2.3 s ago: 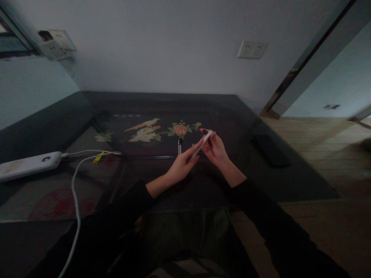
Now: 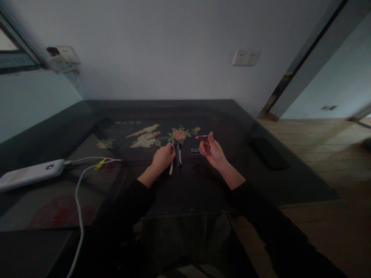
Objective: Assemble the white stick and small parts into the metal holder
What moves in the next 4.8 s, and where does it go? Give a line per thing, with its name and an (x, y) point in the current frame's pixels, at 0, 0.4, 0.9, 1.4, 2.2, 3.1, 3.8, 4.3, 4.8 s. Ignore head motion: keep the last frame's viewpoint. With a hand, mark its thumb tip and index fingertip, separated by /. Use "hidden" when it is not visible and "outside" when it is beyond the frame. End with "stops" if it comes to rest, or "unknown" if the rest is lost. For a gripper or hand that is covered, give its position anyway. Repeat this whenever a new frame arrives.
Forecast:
black and silver razor handle: (180, 155) (180, 155) (180, 155) (180, 155) (180, 155) (181, 153) (183, 144) (187, 146) (187, 147)
small razor blade cartridge: (203, 137) (197, 141) (187, 151) (185, 147) (189, 145) (196, 141) (205, 134) (200, 136) (200, 139)
left hand: (173, 151)/(173, 150) (178, 147)/(178, 148) (188, 153)/(190, 149) (186, 147)/(185, 144) (186, 149)/(184, 142) (183, 153)/(177, 157) (187, 145)/(182, 145) (187, 148)/(185, 148) (190, 151)/(190, 148)
right hand: (210, 132)/(198, 140) (202, 135)/(193, 145) (188, 148)/(188, 156) (187, 153)/(188, 146) (190, 148)/(191, 148) (196, 142)/(197, 142) (203, 137)/(204, 136) (199, 140)/(201, 138) (199, 140)/(201, 139)

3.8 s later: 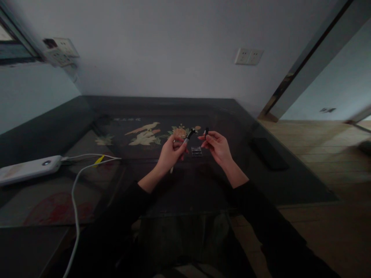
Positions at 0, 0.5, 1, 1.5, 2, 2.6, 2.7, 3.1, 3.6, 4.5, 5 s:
small razor blade cartridge: (206, 133) (201, 135) (201, 138) (193, 145) (193, 145) (194, 147) (195, 147) (197, 144) (202, 144) stops
left hand: (188, 144)/(183, 143) (188, 147)/(186, 147) (191, 150)/(190, 147) (192, 142)/(189, 153) (193, 147)/(191, 144) (195, 156)/(192, 144) (194, 156)/(192, 145) (193, 151)/(192, 143) (188, 147)/(190, 143) stops
right hand: (205, 136)/(205, 135) (200, 139)/(202, 137) (200, 139)/(202, 137) (193, 147)/(192, 147) (192, 147)/(191, 144) (193, 147)/(192, 148) (193, 147)/(192, 148) (195, 144)/(195, 146) (200, 141)/(199, 142) (199, 142)/(200, 145) (199, 143)/(201, 146)

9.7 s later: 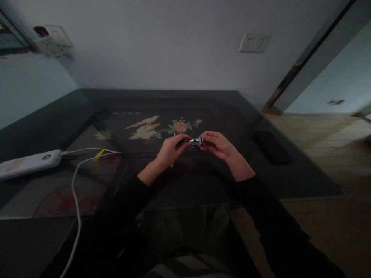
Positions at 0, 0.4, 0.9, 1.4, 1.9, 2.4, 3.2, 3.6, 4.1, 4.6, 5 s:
black and silver razor handle: (188, 141) (188, 142) (185, 138) (185, 138) (185, 138) (185, 139) (183, 142) (188, 143) (203, 134) (222, 142) (221, 143)
small razor blade cartridge: (202, 141) (202, 140) (197, 134) (197, 134) (196, 135) (197, 136) (187, 127) (187, 128) (203, 118) (217, 132) (216, 135)
left hand: (190, 143)/(191, 140) (190, 142)/(190, 141) (187, 139)/(188, 140) (187, 139)/(187, 140) (187, 139)/(187, 141) (188, 140)/(188, 141) (187, 136)/(188, 138) (189, 138)/(189, 138) (189, 141)/(191, 135) (186, 143)/(190, 143) (187, 145)/(191, 144)
right hand: (200, 136)/(201, 139) (199, 136)/(202, 140) (194, 142)/(196, 132) (194, 143)/(197, 134) (193, 143)/(198, 136) (193, 143)/(197, 135) (189, 146)/(192, 142) (185, 149)/(188, 147) (201, 136)/(204, 138) (221, 144)/(223, 145) (221, 147)/(222, 147)

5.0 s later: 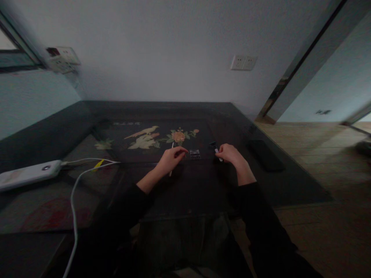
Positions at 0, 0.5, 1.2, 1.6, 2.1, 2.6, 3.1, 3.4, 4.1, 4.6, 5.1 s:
black and silver razor handle: (217, 152) (218, 153) (200, 163) (200, 161) (200, 159) (209, 148) (211, 146) (212, 146) (211, 147) (210, 147) (208, 149)
small razor blade cartridge: (212, 144) (212, 145) (188, 157) (188, 157) (188, 156) (184, 150) (190, 145) hidden hidden hidden hidden
left hand: (184, 154)/(188, 153) (184, 155)/(188, 155) (189, 165)/(191, 154) (188, 163)/(191, 154) (187, 161)/(190, 152) (183, 156)/(189, 148) (187, 147)/(195, 145) (188, 147)/(193, 146) (191, 149)/(194, 148) stops
right hand: (217, 155)/(219, 156) (217, 156)/(218, 155) (201, 168)/(198, 165) (194, 164)/(188, 157) (193, 161)/(190, 157) (203, 147)/(201, 143) (207, 146)/(206, 143) (207, 146)/(206, 144) (207, 147)/(205, 144) (206, 148)/(205, 145) (205, 149)/(203, 147)

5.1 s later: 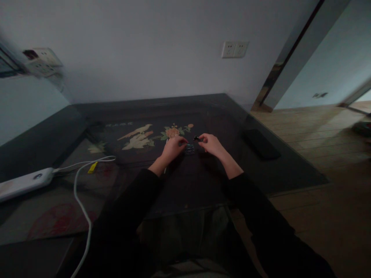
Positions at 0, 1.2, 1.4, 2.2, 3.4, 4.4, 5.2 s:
black and silver razor handle: (203, 143) (196, 146) (197, 147) (197, 146) (199, 144) (196, 147) (191, 142)
small razor blade cartridge: hidden hidden hidden hidden (187, 145) (184, 147) (180, 138)
left hand: (185, 144)/(187, 144) (188, 149)/(187, 149) (188, 149)/(187, 149) (188, 149)/(187, 149) (186, 152)/(189, 139) (188, 153)/(190, 142) (182, 144)/(181, 133)
right hand: (199, 144)/(197, 141) (192, 154)/(191, 146) (191, 154)/(191, 146) (192, 154)/(191, 146) (188, 141)/(190, 143) (185, 145)/(187, 147) (187, 141)/(187, 142)

